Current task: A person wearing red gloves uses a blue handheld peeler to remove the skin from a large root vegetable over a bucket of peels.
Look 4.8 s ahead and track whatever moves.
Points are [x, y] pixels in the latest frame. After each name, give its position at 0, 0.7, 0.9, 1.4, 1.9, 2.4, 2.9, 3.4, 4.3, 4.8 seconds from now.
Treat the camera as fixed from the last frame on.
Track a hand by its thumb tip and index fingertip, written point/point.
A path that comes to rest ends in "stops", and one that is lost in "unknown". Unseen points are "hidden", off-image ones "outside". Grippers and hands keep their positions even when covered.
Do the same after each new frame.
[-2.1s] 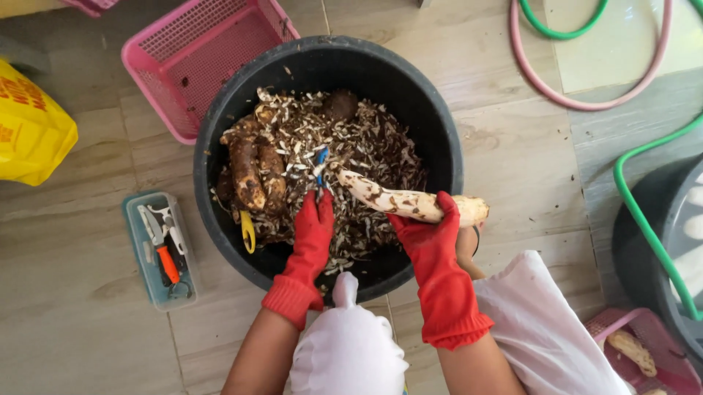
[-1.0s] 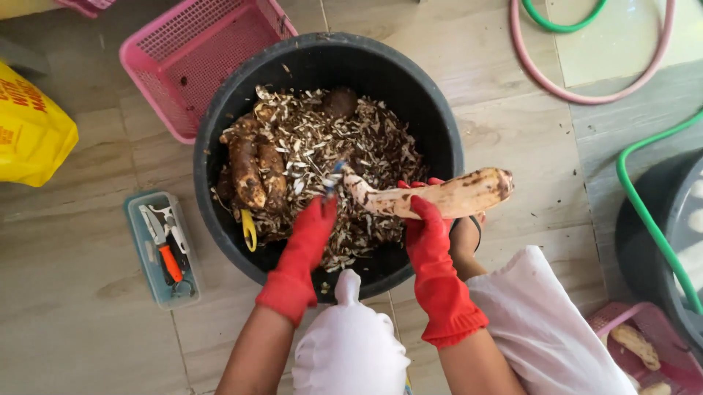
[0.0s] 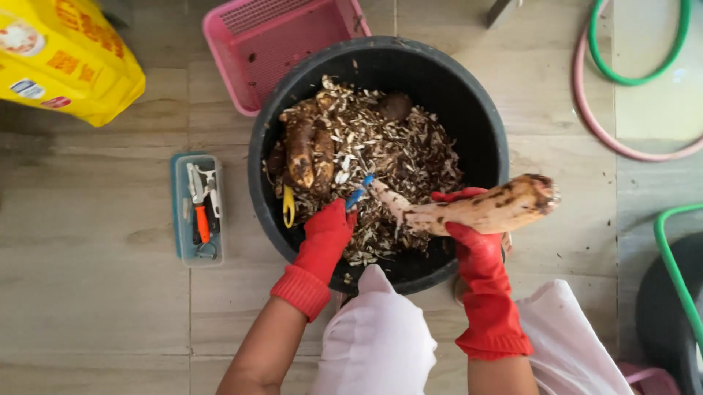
long peeled cassava root: [467, 213] [519, 193] [544, 186] [558, 245] [480, 246] [501, 214] [526, 221] [538, 232] [546, 211] [543, 216]
blue handheld peeler: [358, 193] [340, 258] stops
yellow-handled knife: [289, 203] [268, 194] [281, 230] [300, 229] [320, 293] [339, 283] [361, 298] [354, 267] [405, 264] [406, 257]
left hand: [355, 212]/[346, 208] [286, 220]/[274, 190] [288, 242]/[285, 219] [281, 217]/[291, 200] [323, 234]/[333, 195] [337, 247]/[331, 192] [380, 246]/[366, 188] [366, 213]/[358, 200] [446, 251]/[397, 186] [429, 245]/[416, 205]
right hand: [448, 228]/[466, 190] [559, 185]/[551, 162] [566, 181]/[563, 155] [622, 263]/[594, 199] [558, 227]/[516, 194] [557, 207]/[529, 146] [571, 222]/[560, 154] [566, 222]/[537, 198] [509, 206]/[541, 188] [509, 210]/[542, 198]

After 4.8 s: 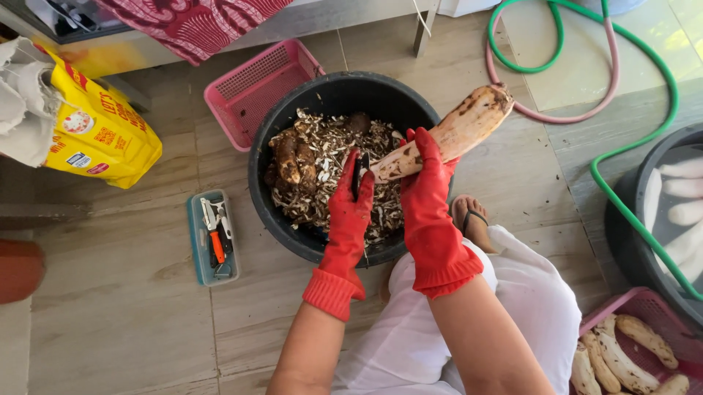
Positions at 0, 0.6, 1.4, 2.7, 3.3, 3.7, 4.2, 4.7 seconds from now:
long peeled cassava root: [445, 139] [416, 145] [415, 153] [368, 160] [364, 162] [364, 163] [369, 166] [362, 171]
yellow-handled knife: [358, 187] [340, 206] [344, 171] [310, 181] [309, 190] [308, 185] [321, 190] [291, 232]
left hand: [372, 174]/[358, 151] [326, 176]/[313, 151] [352, 161]/[318, 143] [347, 215]/[316, 125] [341, 214]/[314, 145] [339, 209]/[309, 136] [336, 212]/[324, 163] [308, 194]/[307, 161]
right hand: [416, 136]/[446, 133] [421, 125]/[428, 131] [402, 135]/[401, 139] [327, 204]/[347, 161] [332, 190]/[339, 167] [331, 193]/[339, 167] [333, 200]/[342, 172] [338, 199]/[339, 168]

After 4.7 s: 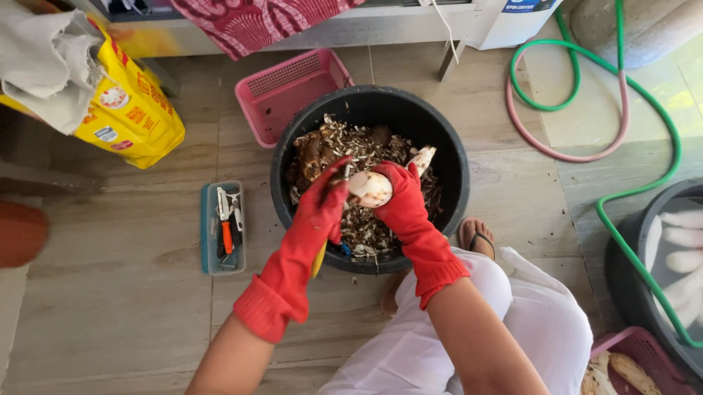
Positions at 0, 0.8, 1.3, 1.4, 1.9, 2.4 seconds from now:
long peeled cassava root: [392, 178] [382, 177] [380, 188] [380, 187] [380, 184] [386, 182]
yellow-handled knife: [328, 225] [343, 182] [362, 181] stops
left hand: [350, 190]/[351, 160] [371, 170]/[346, 119] [393, 204]/[377, 137] [390, 203]/[376, 140] [382, 189]/[369, 147] [383, 192]/[365, 144]
right hand: [365, 202]/[371, 172] [357, 208]/[369, 171] [356, 217]/[360, 177] [357, 217]/[360, 179] [357, 205]/[355, 179] [366, 196]/[367, 180]

